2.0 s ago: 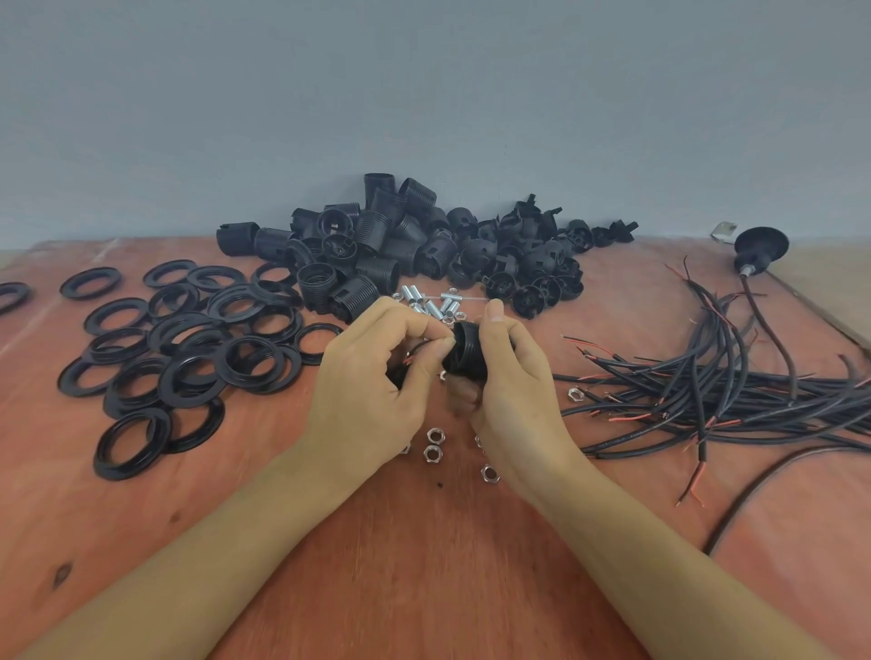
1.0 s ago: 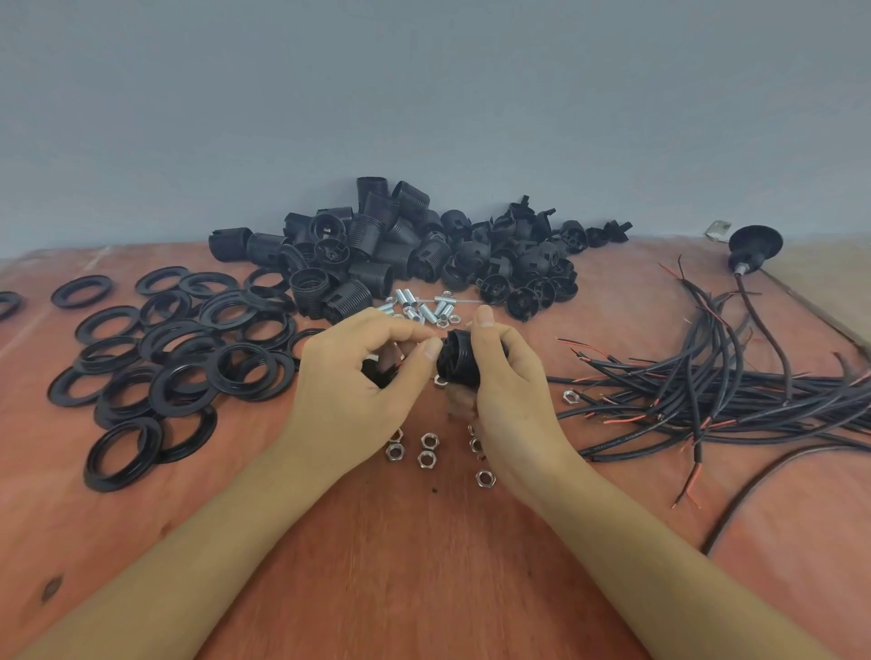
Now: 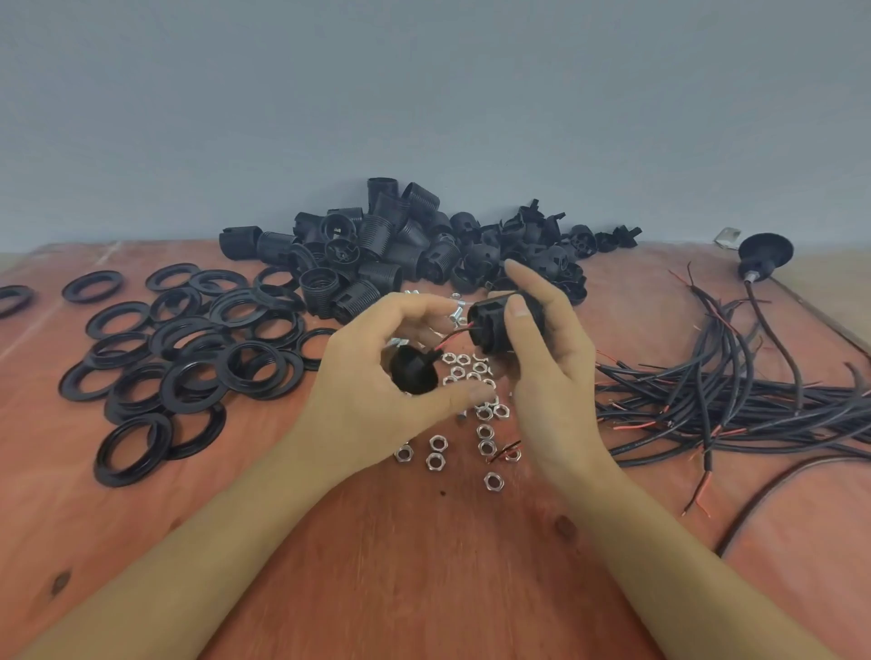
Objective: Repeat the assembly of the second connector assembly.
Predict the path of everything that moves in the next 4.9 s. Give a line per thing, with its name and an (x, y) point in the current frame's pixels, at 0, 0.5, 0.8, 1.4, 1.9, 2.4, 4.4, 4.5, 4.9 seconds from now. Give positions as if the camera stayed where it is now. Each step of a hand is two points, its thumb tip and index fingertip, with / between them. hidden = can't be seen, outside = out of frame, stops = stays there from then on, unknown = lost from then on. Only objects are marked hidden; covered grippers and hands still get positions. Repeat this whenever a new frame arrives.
black threaded socket body: (501, 323) (520, 295) (496, 305) (480, 316) (474, 338) (469, 351) hidden (466, 366) (461, 342)
black socket cap with metal stem: (412, 369) (444, 354) (441, 345) (445, 343) (438, 356) (439, 351) hidden (440, 379) (431, 363)
black two-wire cable: hidden hidden hidden hidden hidden hidden hidden (238, 612) (244, 593)
black plastic ring: (317, 348) (317, 348) (317, 348) (317, 348) (317, 348) (317, 348) (303, 292) (331, 207) (522, 284)
left hand: (488, 389)/(462, 310) (479, 372)/(465, 296) (486, 363)/(465, 288) (476, 365)/(479, 302) (435, 308)/(461, 351) (458, 352)/(478, 356) unknown
right hand: (509, 299)/(499, 263) (525, 291)/(531, 234) (497, 309)/(502, 247) (482, 318)/(490, 253) (492, 303)/(460, 309) (477, 310)/(472, 334) (302, 282)/(312, 279) (329, 234)/(335, 241) (524, 263)/(537, 222)

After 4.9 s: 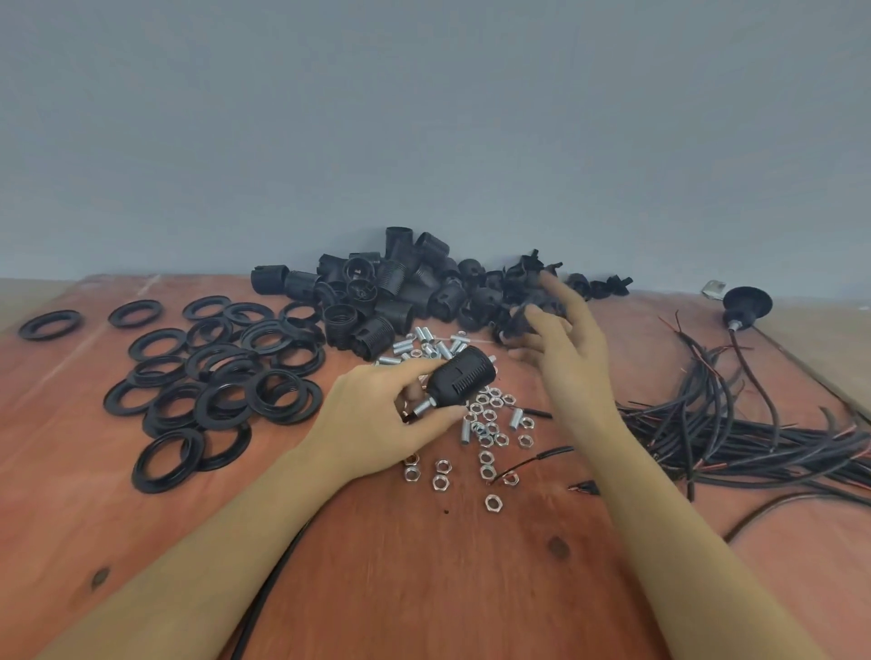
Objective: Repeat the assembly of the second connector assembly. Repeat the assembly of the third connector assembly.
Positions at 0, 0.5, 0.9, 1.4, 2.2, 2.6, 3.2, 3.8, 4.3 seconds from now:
black threaded socket body: (467, 373) (452, 354) (461, 366) (456, 360) (456, 350) (449, 346) (456, 345) (694, 263) (680, 290)
black socket cap with metal stem: (440, 391) (426, 376) (428, 380) (419, 371) (423, 364) (418, 360) (426, 361) (680, 282) (675, 303)
black two-wire cable: (265, 592) (282, 562) (284, 557) (288, 553) (275, 564) (272, 565) (272, 576) (636, 439) (682, 370)
black plastic ring: (521, 324) (478, 343) (472, 349) (477, 354) (479, 343) (472, 338) (477, 334) (699, 249) (682, 281)
left hand: (462, 407)/(455, 358) (449, 390)/(440, 338) (446, 391)/(444, 342) (433, 374)/(445, 342) (438, 379)/(431, 327) (435, 376)/(428, 319) (441, 376)/(432, 320) (393, 338)/(384, 383) (390, 335)/(382, 373)
right hand: (523, 306)/(535, 272) (494, 331)/(463, 370) (486, 339)/(475, 324) (485, 359)/(483, 320) (527, 314)/(479, 367) (512, 315)/(466, 342) (455, 351)/(447, 339) (682, 257)/(674, 270) (517, 298)/(517, 282)

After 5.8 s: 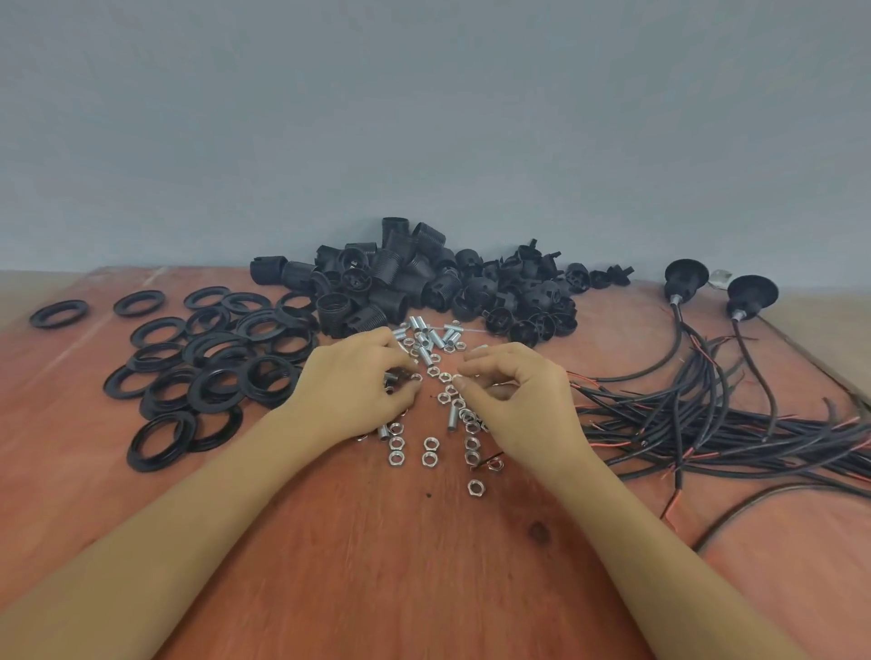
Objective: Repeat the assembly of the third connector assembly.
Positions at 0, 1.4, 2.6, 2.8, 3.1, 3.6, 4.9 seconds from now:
threaded metal tube: (412, 378) (434, 349) (445, 364) (447, 370) (444, 371) (449, 375) (457, 385)
metal hex nut: (456, 378) (447, 351) (452, 360) (454, 366) (448, 368) (457, 373) (462, 378)
left hand: (424, 373)/(421, 364) (430, 353)/(447, 338) (439, 370)/(455, 346) (442, 372)/(457, 348) (437, 372)/(453, 350) (443, 375)/(455, 355) (449, 383)/(461, 364)
right hand: (457, 381)/(454, 369) (461, 365)/(458, 349) (457, 349)/(450, 387) (461, 352)/(451, 386) (456, 356)/(452, 394) (460, 352)/(450, 402) (466, 361)/(459, 415)

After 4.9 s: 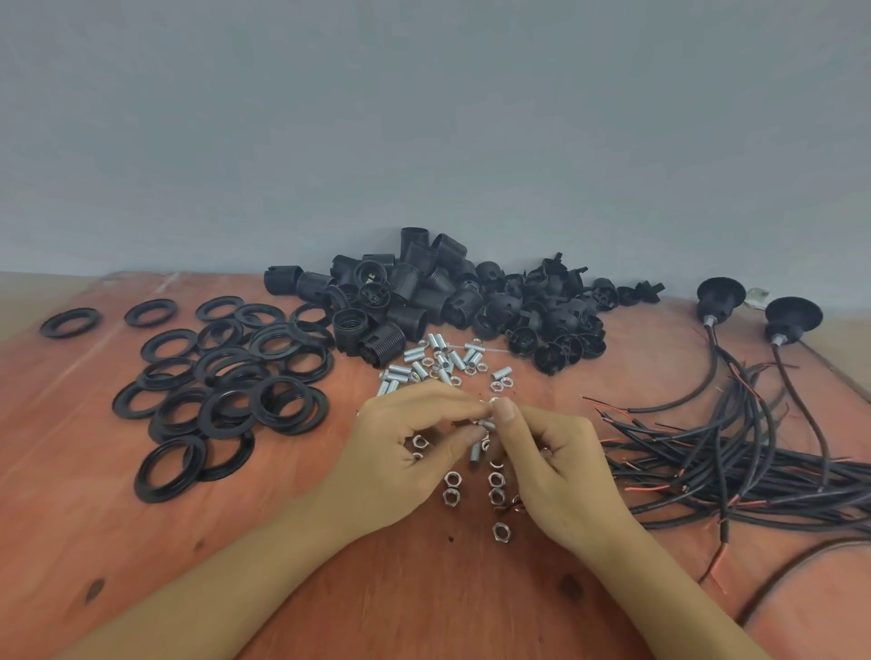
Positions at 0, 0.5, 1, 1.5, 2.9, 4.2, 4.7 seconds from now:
threaded metal tube: (485, 423) (467, 400) (472, 403) (422, 361) (454, 391) (445, 378) (450, 391)
metal hex nut: (491, 416) (474, 395) (463, 400) (427, 360) (459, 391) (450, 377) (453, 390)
black pronged socket cap: hidden hidden hidden (519, 330) (473, 393) (463, 370) (470, 386)
left hand: (477, 421)/(489, 399) (460, 403)/(471, 374) (454, 395)/(469, 378) (417, 369)/(423, 350) (447, 398)/(456, 384) (440, 384)/(448, 367) (440, 402)/(452, 385)
right hand: (498, 400)/(487, 456) (479, 375)/(473, 423) (486, 379)/(491, 431) (505, 339)/(518, 312) (468, 427)/(472, 371) (469, 412)/(454, 395) (469, 404)/(473, 353)

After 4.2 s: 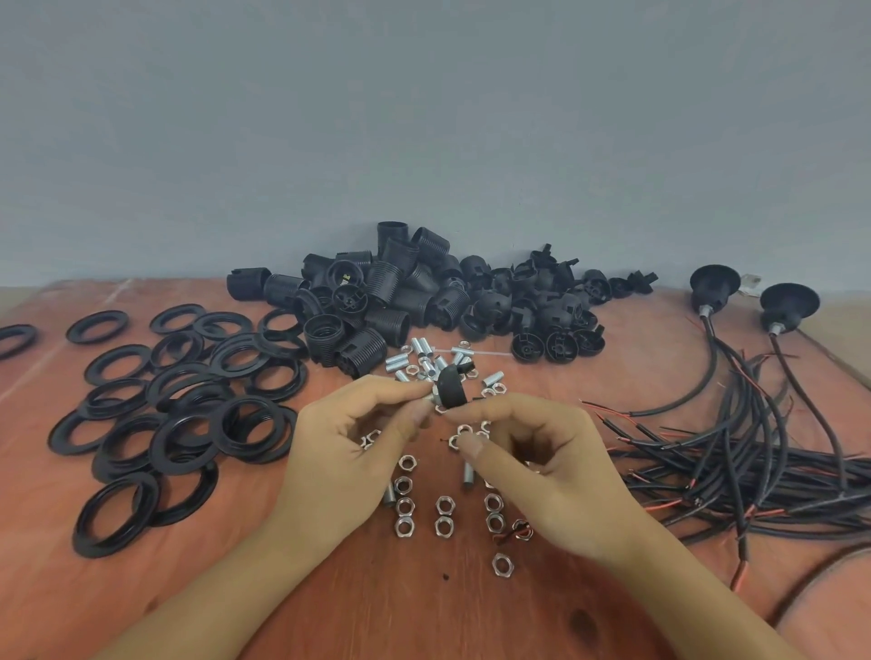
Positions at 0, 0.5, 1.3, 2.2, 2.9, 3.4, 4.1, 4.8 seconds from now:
threaded metal tube: (431, 396) (438, 409) (405, 377) (415, 387) (418, 392) (414, 390) (424, 402) (438, 423)
metal hex nut: (437, 395) (442, 408) hidden hidden hidden hidden (428, 404) (444, 423)
black pronged socket cap: (452, 386) (461, 404) (426, 364) (439, 379) (441, 386) (437, 384) (446, 409) (462, 426)
black two-wire cable: hidden hidden hidden hidden (654, 384) (529, 415) (522, 427) (523, 430)
left hand: (426, 403)/(435, 383) (427, 422)/(440, 402) (394, 386)/(417, 363) (405, 393)/(427, 378) (408, 394)/(428, 379) (403, 391)/(428, 375) (413, 399)/(433, 386) (424, 421)/(442, 422)
right hand: (461, 435)/(443, 416) (460, 426)/(463, 366) (605, 403)/(613, 412) (627, 395)/(600, 345) (596, 364)/(591, 366) (491, 399)/(470, 377) (485, 416)/(465, 406) (479, 429)/(470, 408)

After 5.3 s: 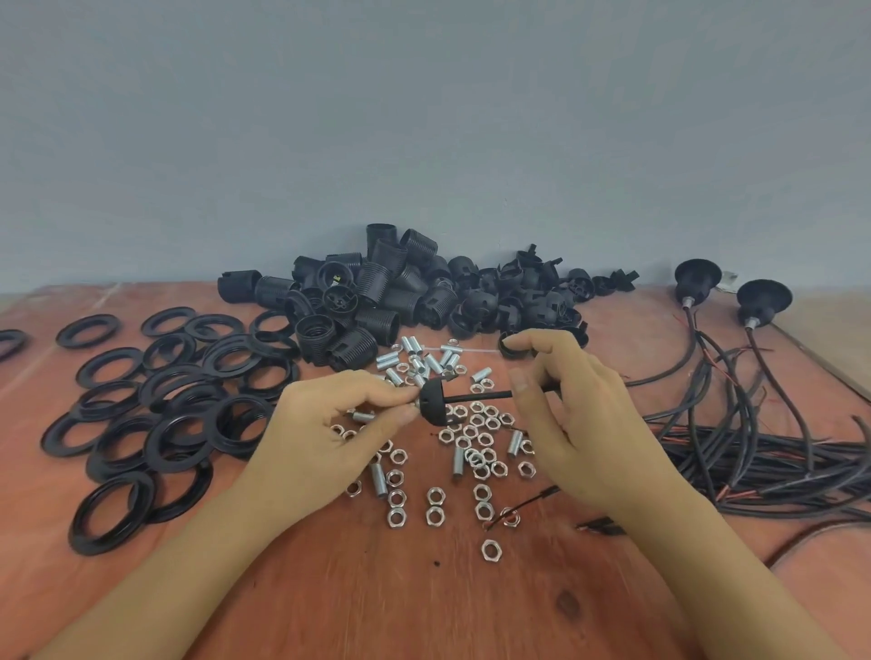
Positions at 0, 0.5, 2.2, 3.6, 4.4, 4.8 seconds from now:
threaded metal tube: (414, 401) (422, 387) (409, 446) hidden hidden hidden
metal hex nut: (418, 401) (428, 384) (416, 440) hidden hidden hidden
black pronged socket cap: (434, 401) (446, 382) (435, 426) (372, 424) (335, 416) (338, 415)
black two-wire cable: (497, 395) (508, 373) (461, 398) (289, 616) (282, 626) (280, 626)
black threaded socket body: (352, 350) (352, 350) (352, 350) (352, 350) (350, 345) (416, 330)
left hand: (415, 404)/(419, 387) (419, 400)/(423, 371) (437, 448)/(469, 389) (432, 400)/(428, 413) (386, 380)/(381, 390) (387, 380)/(386, 380)
right hand: (514, 371)/(500, 341) (547, 343)/(530, 333) (486, 369)/(472, 366) (449, 402)/(455, 377) (367, 346)/(352, 307) (401, 325)/(423, 291)

